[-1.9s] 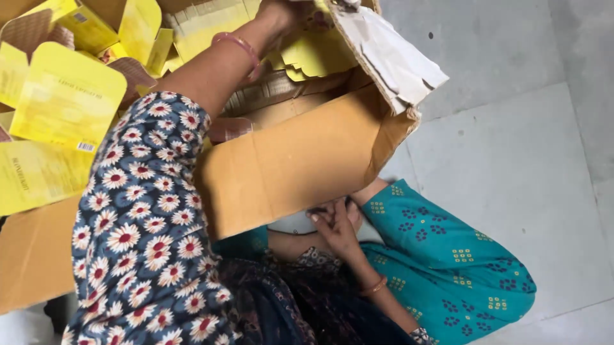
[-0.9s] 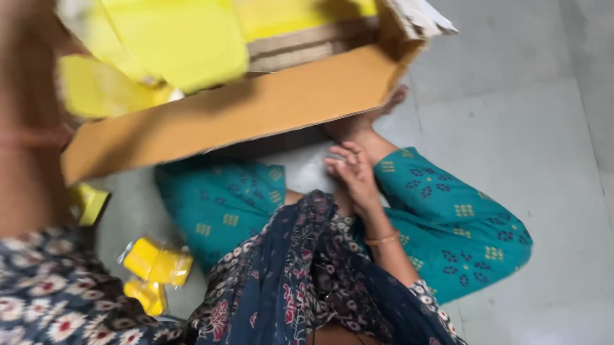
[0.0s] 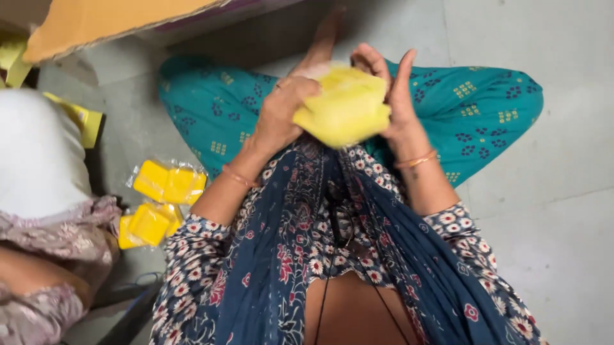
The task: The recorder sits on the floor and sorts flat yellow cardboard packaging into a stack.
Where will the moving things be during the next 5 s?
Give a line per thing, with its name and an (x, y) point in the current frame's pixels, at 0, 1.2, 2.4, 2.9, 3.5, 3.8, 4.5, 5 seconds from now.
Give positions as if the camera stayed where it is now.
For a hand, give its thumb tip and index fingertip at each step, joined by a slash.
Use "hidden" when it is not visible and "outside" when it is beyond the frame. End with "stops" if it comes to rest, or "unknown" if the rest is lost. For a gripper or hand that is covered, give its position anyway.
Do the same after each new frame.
stack of flat yellow cartons: (343, 105) (308, 75) (309, 102) (309, 102) (310, 103) (161, 295) stops
yellow carton: hidden hidden hidden hidden hidden (331, 116) (317, 103) (303, 134)
left hand: (317, 109)/(313, 88) (349, 94)/(342, 89) (288, 124)/(288, 108) (274, 139)/(275, 121) (319, 132)/(302, 111) (336, 124)/(320, 113) (295, 95)/(300, 85) (276, 115)/(287, 102)
right hand: (407, 56)/(360, 47) (331, 108)/(346, 75) (305, 141)/(318, 114) (311, 141)/(320, 114) (313, 180)/(298, 167) (338, 139)/(357, 95) (323, 111)/(326, 79) (296, 150)/(299, 120)

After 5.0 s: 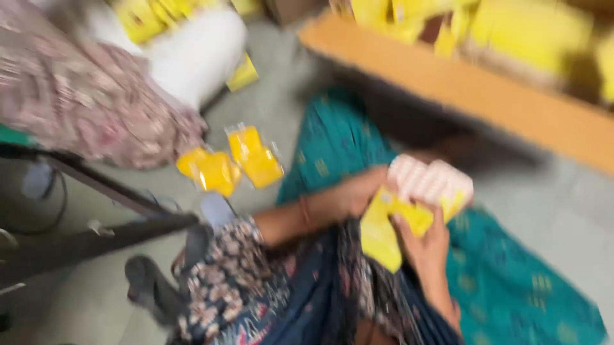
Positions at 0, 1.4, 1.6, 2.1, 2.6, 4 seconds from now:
yellow carton: (408, 211) (266, 60) hidden hidden hidden hidden
yellow carton: hidden hidden hidden hidden (418, 218) (399, 227)
left hand: (397, 183)/(411, 182) (287, 94)/(273, 72) (365, 177)/(360, 170) (406, 232)/(435, 209) (428, 221)/(425, 211) (403, 196)/(412, 184)
right hand: (397, 217)/(416, 200) (442, 229)/(475, 213) (466, 228)/(502, 219) (455, 238)/(495, 234) (394, 239)/(450, 212) (400, 225)/(429, 205)

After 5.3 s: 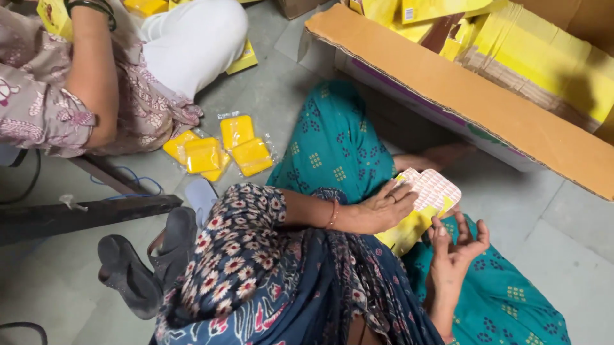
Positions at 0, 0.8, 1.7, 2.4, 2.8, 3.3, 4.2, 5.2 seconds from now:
yellow carton: hidden (436, 192) (390, 232) (388, 228) hidden hidden hidden hidden
yellow carton: hidden hidden hidden hidden hidden hidden (428, 204) (401, 220)
left hand: (395, 219)/(411, 204) (436, 199)/(436, 172) (402, 194)/(415, 191) (380, 200)/(395, 186) (329, 110)/(315, 86) (396, 220)/(415, 204) (423, 183)/(424, 167) (403, 191)/(413, 180)
right hand: (442, 229)/(480, 222) (430, 208)/(439, 201) (401, 220)/(418, 210) (401, 214)/(420, 203) (442, 216)/(476, 204) (450, 230)/(492, 226) (434, 215)/(450, 202) (401, 221)/(436, 204)

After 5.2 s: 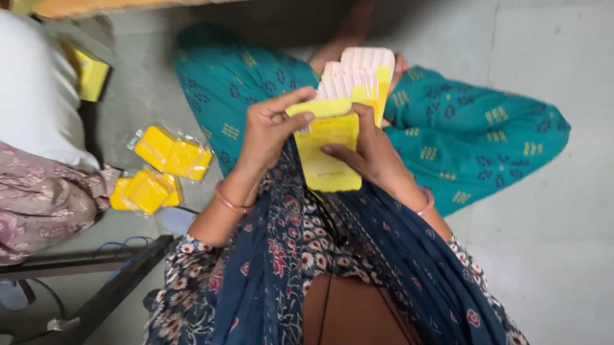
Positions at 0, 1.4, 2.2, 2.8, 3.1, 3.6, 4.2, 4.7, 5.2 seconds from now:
stack of flat yellow cartons: (361, 84) (370, 109) (383, 102) (407, 90) stops
yellow carton: hidden hidden (358, 130) (346, 153) (350, 156) hidden hidden hidden hidden
yellow carton: hidden hidden hidden hidden hidden hidden (351, 122) (350, 96) (341, 149)
left hand: (310, 115)/(313, 97) (359, 143)/(359, 108) (335, 95)/(349, 90) (335, 129)/(340, 109) (329, 130)/(339, 114) (296, 77)/(295, 48) (362, 134)/(349, 130) (333, 86)/(324, 52) (324, 127)/(337, 95)
right hand: (327, 147)/(350, 105) (367, 146)/(413, 106) (364, 140)/(389, 93) (344, 153)/(370, 123) (345, 153)/(373, 113) (443, 111)/(488, 86) (349, 151)/(394, 98) (368, 108)/(375, 82) (341, 158)/(355, 130)

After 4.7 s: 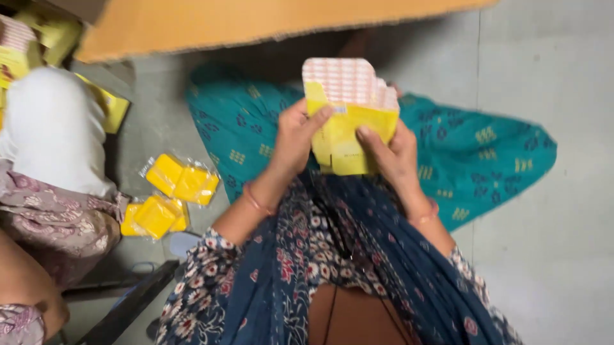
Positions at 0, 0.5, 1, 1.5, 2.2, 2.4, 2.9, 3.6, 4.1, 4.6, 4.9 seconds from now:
stack of flat yellow cartons: (385, 107) (385, 107) (385, 107) (385, 107) (389, 120) (398, 112) stops
yellow carton: (347, 119) (342, 166) (346, 168) hidden hidden hidden hidden hidden hidden hidden hidden
yellow carton: hidden hidden hidden hidden hidden (372, 138) (388, 151) (392, 138) (381, 162) (365, 171) (366, 173)
left hand: (331, 110)/(323, 82) (326, 147)/(336, 118) (331, 141)/(335, 129) (250, 70)/(227, 32) (365, 154)/(362, 130) (374, 137)/(371, 116) (393, 153)/(387, 153) (372, 134)/(377, 128) (368, 127)/(394, 105) (353, 152)/(366, 142) (354, 149)/(363, 138)
right hand: (365, 129)/(370, 106) (342, 174)/(354, 149) (345, 168)/(376, 130) (416, 136)/(458, 113) (377, 158)/(420, 117) (353, 160)/(404, 112) (359, 182)/(418, 127) (401, 144)/(404, 128) (377, 170)/(401, 144) (366, 173)/(384, 147) (364, 176)/(397, 140)

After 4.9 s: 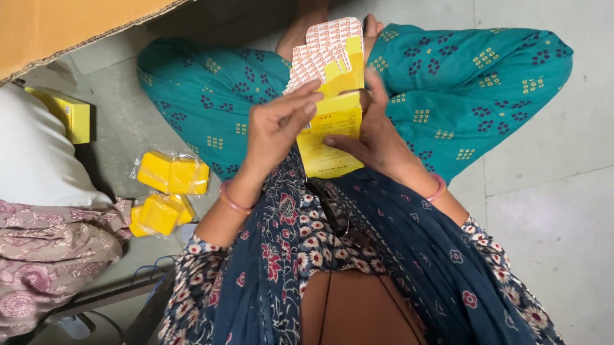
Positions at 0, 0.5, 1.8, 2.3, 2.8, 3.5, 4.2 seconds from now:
yellow carton: hidden hidden (318, 86) (317, 134) (320, 140) hidden hidden
left hand: (311, 112)/(318, 96) (81, 50)/(72, 40) (299, 80)/(304, 74) (296, 109)/(300, 77) (299, 115)/(304, 100) (299, 106)/(298, 83) (349, 95)/(335, 99)
right hand: (329, 140)/(356, 89) (434, 57)/(470, 24) (337, 99)/(338, 68) (319, 137)/(330, 106) (319, 140)/(348, 84) (399, 87)/(447, 52) (326, 130)/(362, 71)

